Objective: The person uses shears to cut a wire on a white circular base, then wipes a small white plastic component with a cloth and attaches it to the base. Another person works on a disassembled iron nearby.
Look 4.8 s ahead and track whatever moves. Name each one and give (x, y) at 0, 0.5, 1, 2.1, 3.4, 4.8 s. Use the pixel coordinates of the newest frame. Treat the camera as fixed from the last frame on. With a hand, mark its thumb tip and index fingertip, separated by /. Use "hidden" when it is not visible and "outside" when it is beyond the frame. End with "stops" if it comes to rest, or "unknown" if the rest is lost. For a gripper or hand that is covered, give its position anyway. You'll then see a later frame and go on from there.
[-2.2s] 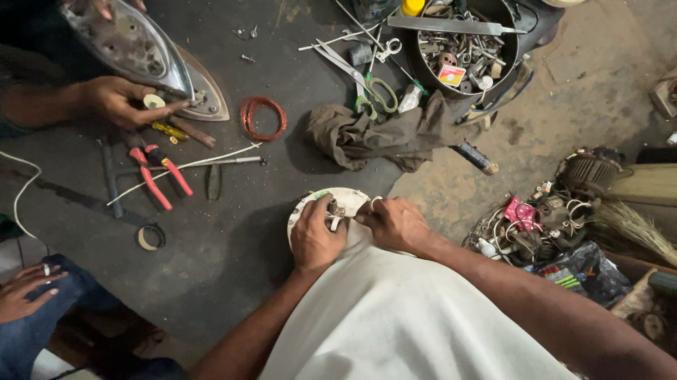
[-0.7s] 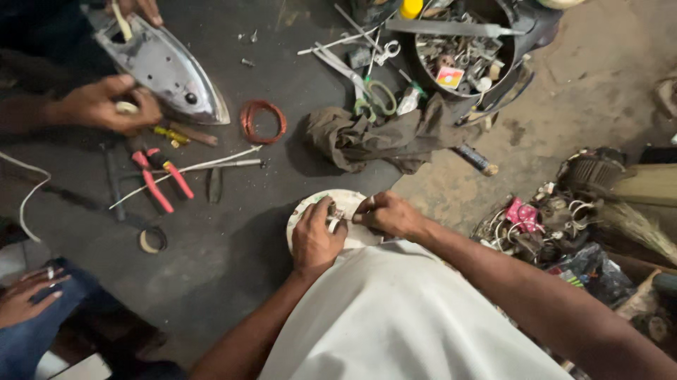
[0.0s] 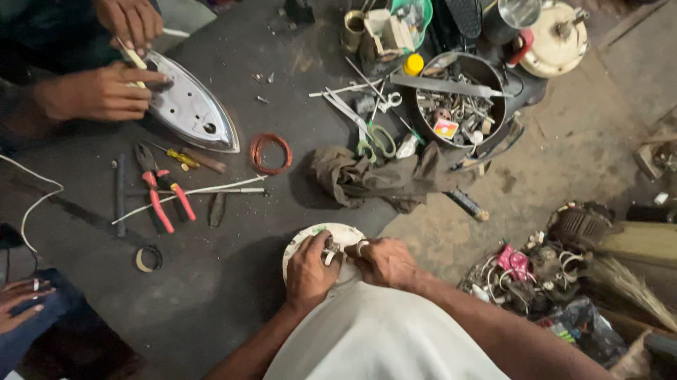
white circular fan motor base: (326, 260) (333, 258) (340, 261) (343, 266) (346, 262) (328, 264)
red and yellow tester screwdriver: (352, 251) (368, 218) (368, 124) (353, 110) stops
left hand: (337, 256)/(327, 232) (347, 264)/(324, 234) (304, 271)/(299, 256) (333, 263)/(326, 259) (323, 257)/(319, 252) (337, 251)/(335, 244)
right hand: (357, 264)/(349, 253) (374, 221)/(367, 221) (379, 158)/(379, 134) (381, 253)/(362, 245) (360, 227)/(358, 226) (359, 262)/(354, 255)

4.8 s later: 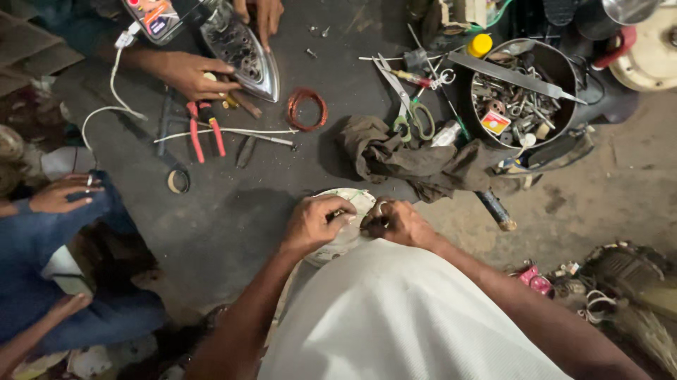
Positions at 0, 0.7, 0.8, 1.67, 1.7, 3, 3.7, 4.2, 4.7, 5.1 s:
left hand: (350, 214)/(351, 207) (329, 223)/(335, 213) (327, 208)/(327, 201) (327, 224)/(331, 217) (329, 224)/(332, 217) (323, 226)/(328, 219) (326, 226)/(326, 215) (329, 221)/(330, 215) (333, 240)/(333, 234) (327, 206)/(325, 201)
right hand: (369, 232)/(367, 224) (362, 232)/(359, 226) (360, 239)/(358, 230) (356, 216)/(357, 210) (355, 213)/(357, 207) (356, 215)/(356, 209) (355, 227)/(343, 216) (358, 209)/(356, 204) (363, 209)/(369, 209) (368, 210)/(367, 209)

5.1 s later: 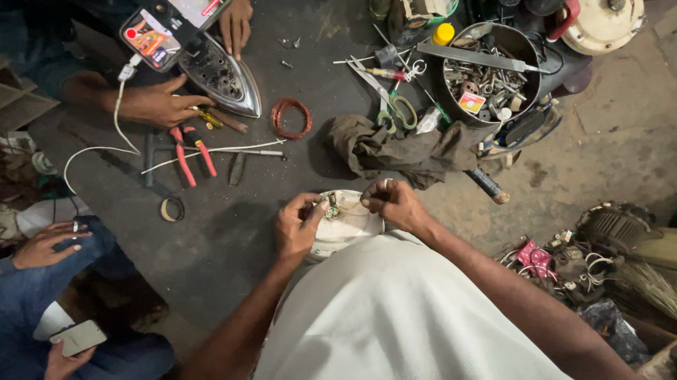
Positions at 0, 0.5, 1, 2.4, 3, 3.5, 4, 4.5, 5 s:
left hand: (325, 204)/(322, 200) (337, 207)/(332, 204) (349, 205)/(349, 196) stops

